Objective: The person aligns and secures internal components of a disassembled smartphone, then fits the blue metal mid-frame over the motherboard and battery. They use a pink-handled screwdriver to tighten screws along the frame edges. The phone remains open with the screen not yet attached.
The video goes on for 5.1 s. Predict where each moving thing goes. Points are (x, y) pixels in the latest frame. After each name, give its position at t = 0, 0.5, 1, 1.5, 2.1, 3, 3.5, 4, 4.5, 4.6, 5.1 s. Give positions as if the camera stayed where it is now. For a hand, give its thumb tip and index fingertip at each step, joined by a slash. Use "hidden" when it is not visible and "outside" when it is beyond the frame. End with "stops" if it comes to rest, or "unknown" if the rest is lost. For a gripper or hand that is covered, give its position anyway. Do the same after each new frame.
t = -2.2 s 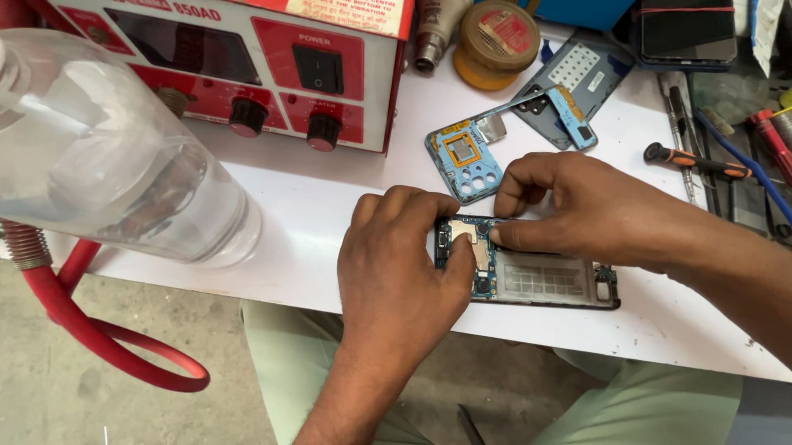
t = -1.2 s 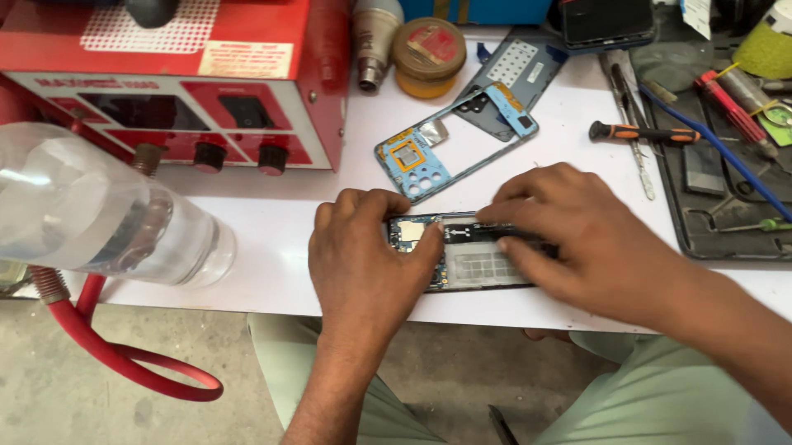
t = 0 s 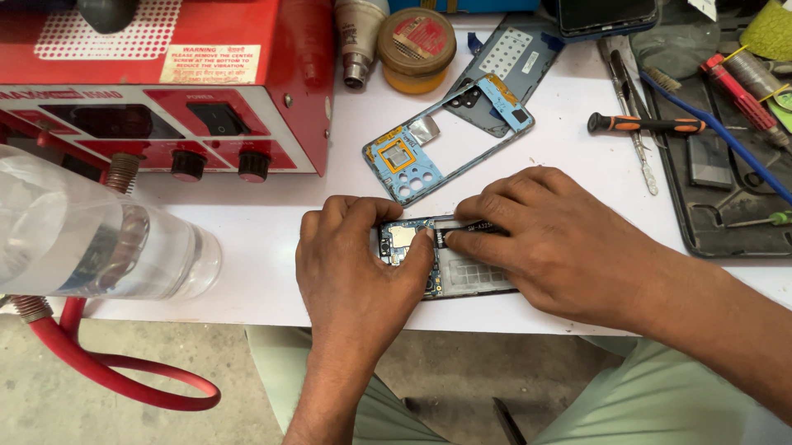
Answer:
opened smartphone body with exposed circuit board: (468, 255) (467, 252) (465, 246) (488, 272) (491, 271) (489, 274) (484, 281) (484, 286) (485, 284) stops
left hand: (424, 239)/(396, 218) (422, 236)/(397, 219) (417, 231)/(396, 213) (440, 259)/(410, 240) (526, 271)/(521, 220) (533, 263)/(522, 244) (538, 275)/(537, 251) (539, 272)/(535, 257) (535, 269)/(543, 257) (537, 268)/(541, 260) (545, 265)/(542, 263)
right hand: (510, 258)/(455, 237) (495, 257)/(451, 236) (476, 245)/(459, 216) (597, 226)/(575, 190) (612, 271)/(599, 239) (596, 282)/(579, 259) (576, 279)/(561, 255) (561, 275)/(571, 250) (565, 276)/(571, 254) (565, 274)/(570, 252) (580, 277)/(570, 252)

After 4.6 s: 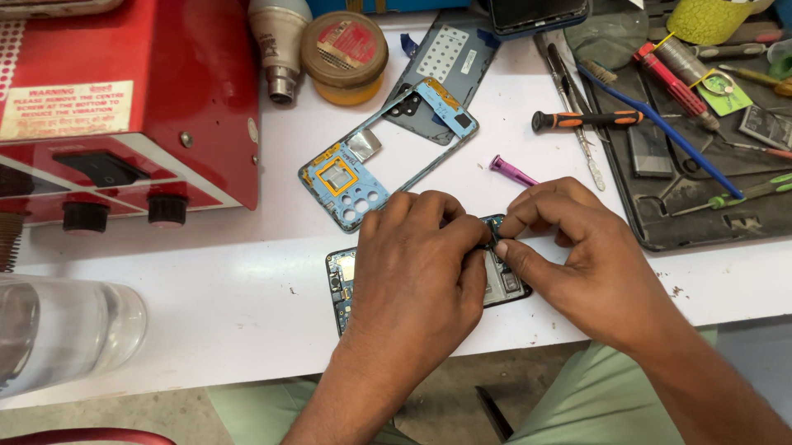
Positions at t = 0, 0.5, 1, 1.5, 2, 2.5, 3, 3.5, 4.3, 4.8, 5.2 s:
left hand: (474, 253)/(478, 244) (482, 248)/(480, 247) (487, 254)/(479, 245) (485, 256)/(484, 248) (485, 256)/(484, 248) (486, 257)/(480, 239) (474, 249)/(477, 228) (476, 270)/(474, 233) (456, 273)/(451, 227) (414, 277)/(411, 229) (339, 272)/(331, 233)
right hand: (505, 254)/(509, 231) (519, 256)/(508, 232) (540, 266)/(509, 248) (552, 268)/(510, 253) (554, 272)/(508, 250) (573, 271)/(521, 232) (539, 260)/(499, 223) (542, 259)/(496, 227) (560, 265)/(514, 211) (549, 264)/(516, 217) (480, 287)/(449, 244)

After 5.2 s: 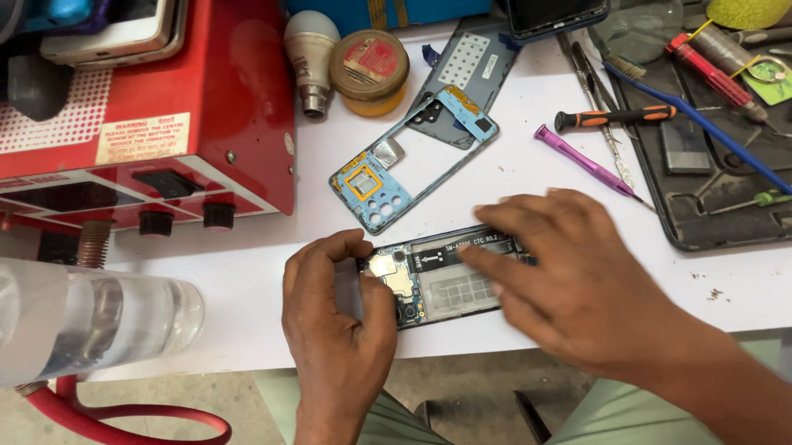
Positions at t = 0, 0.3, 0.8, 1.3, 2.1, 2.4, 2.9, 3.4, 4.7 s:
opened smartphone body with exposed circuit board: (452, 274) (446, 276) (441, 278) (454, 272) (454, 270) (454, 271) (453, 272) (453, 274) (469, 264)
light blue phone mid-frame: (413, 159) (413, 159) (413, 159) (413, 159) (412, 160) (412, 162) (438, 187) (434, 193) (573, 148)
left hand: (368, 278)/(361, 242) (387, 280)/(368, 243) (389, 278)/(370, 239) (395, 275)/(371, 235) (384, 293)/(356, 233) (380, 296)/(354, 235) (381, 298)/(355, 235) (390, 303)/(361, 233) (430, 311)/(399, 213)
right hand: (504, 293)/(472, 251) (467, 309)/(429, 260) (458, 303)/(416, 259) (550, 271)/(529, 220) (483, 169)/(398, 107) (479, 165)/(397, 113) (471, 186)/(421, 116) (454, 217)/(407, 140) (653, 153)/(530, 124)

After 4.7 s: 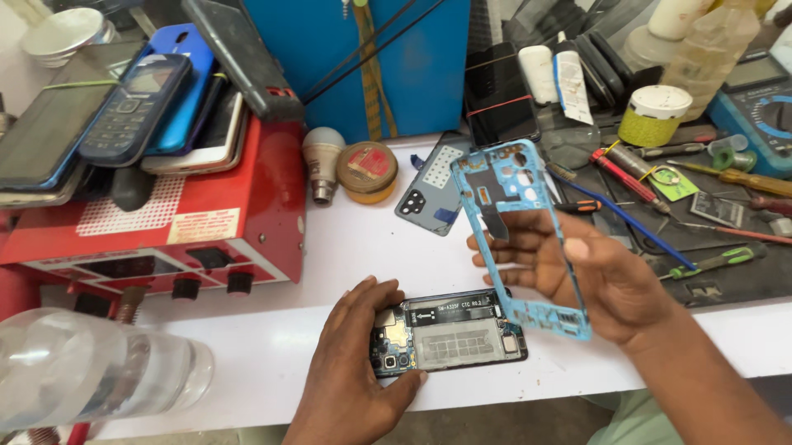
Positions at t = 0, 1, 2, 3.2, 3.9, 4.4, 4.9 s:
light blue phone mid-frame: (520, 239) (575, 239) (509, 266) (397, 199) (378, 187) (381, 187) (404, 202)
blue toothbrush: (622, 215) (622, 215) (622, 215) (666, 167) (508, 315) (482, 325) (552, 298)
left hand: (415, 375)/(389, 287) (425, 352)/(395, 281) (417, 283)/(403, 245) (320, 117)/(446, 118) (288, 132)/(403, 102) (292, 133)/(408, 108) (321, 130)/(437, 120)
right hand: (571, 246)/(490, 219) (634, 231)/(539, 221) (562, 231)/(483, 251) (614, 245)/(619, 233) (567, 307)/(568, 297) (558, 318)/(559, 308) (564, 313)/(565, 305)

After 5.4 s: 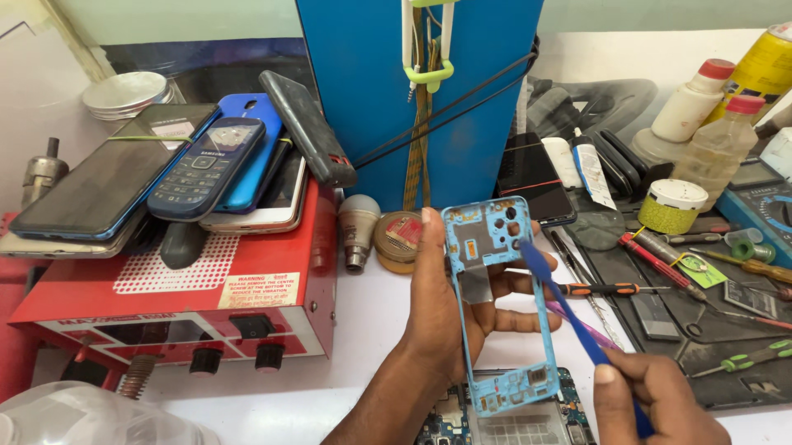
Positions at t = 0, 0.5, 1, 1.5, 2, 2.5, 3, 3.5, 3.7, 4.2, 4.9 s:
light blue phone mid-frame: (500, 305) (515, 328) (520, 339) (501, 310) (469, 286) (485, 303) (468, 288) (464, 287) (462, 286) (463, 287) (492, 314)
blue toothbrush: (583, 334) (629, 283) (625, 268) (540, 317) (508, 415) (490, 328) (502, 412) (584, 406) (522, 428) (581, 402) (781, 298)
left hand: (424, 213)/(535, 231) (455, 217)/(567, 264) (477, 226)/(588, 286) (436, 220)/(539, 238) (382, 211)/(494, 208) (405, 221)/(524, 227) (374, 215)/(494, 209) (372, 215)/(487, 209) (370, 216)/(484, 209) (371, 216)/(485, 211) (428, 219)/(531, 244)
right hand: (608, 367)/(615, 361) (665, 302)/(662, 283) (677, 285)/(670, 261) (571, 342)/(565, 332) (536, 440)/(533, 424) (522, 360)/(516, 355) (535, 428)/(530, 417) (618, 432)/(618, 423) (562, 444)/(563, 432) (610, 428)/(614, 421) (748, 323)/(748, 298)

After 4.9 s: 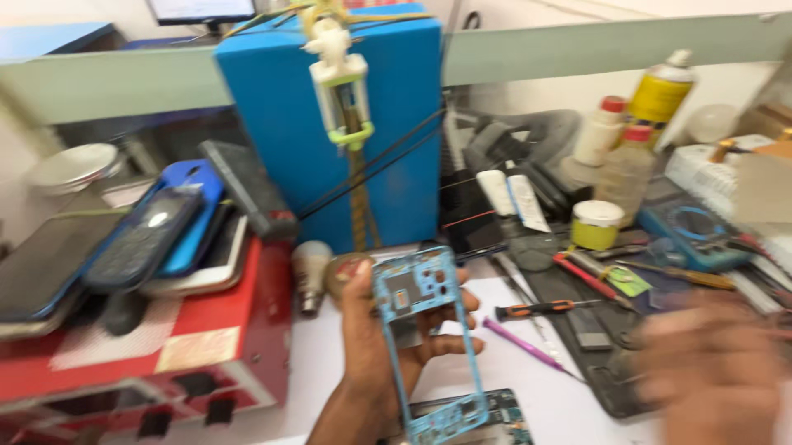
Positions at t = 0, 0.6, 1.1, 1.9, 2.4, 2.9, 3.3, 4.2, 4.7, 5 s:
opened smartphone body with exposed circuit board: (452, 428) (452, 428) (452, 428) (452, 428) (452, 428) (452, 428) (452, 428) (452, 428) (452, 428) outside
light blue phone mid-frame: (429, 344) (437, 351) (446, 361) (436, 353) (410, 324) (404, 326) (416, 339) (471, 347) (465, 430) (451, 439)
blue toothbrush: (681, 300) (504, 312) (494, 304) (466, 368) (503, 391) (535, 410) (546, 370) (577, 328) stops
left hand: (363, 261)/(460, 274) (382, 262)/(476, 284) (394, 264)/(487, 296) (373, 262)/(474, 278) (329, 257)/(424, 250) (317, 258)/(418, 251) (333, 261)/(436, 263) (409, 287)/(450, 263) outside/(375, 326) outside/(363, 388)
right hand: (654, 326)/(654, 304) (533, 335)/(535, 315) (537, 323)/(536, 304) (491, 393)/(490, 384) unknown

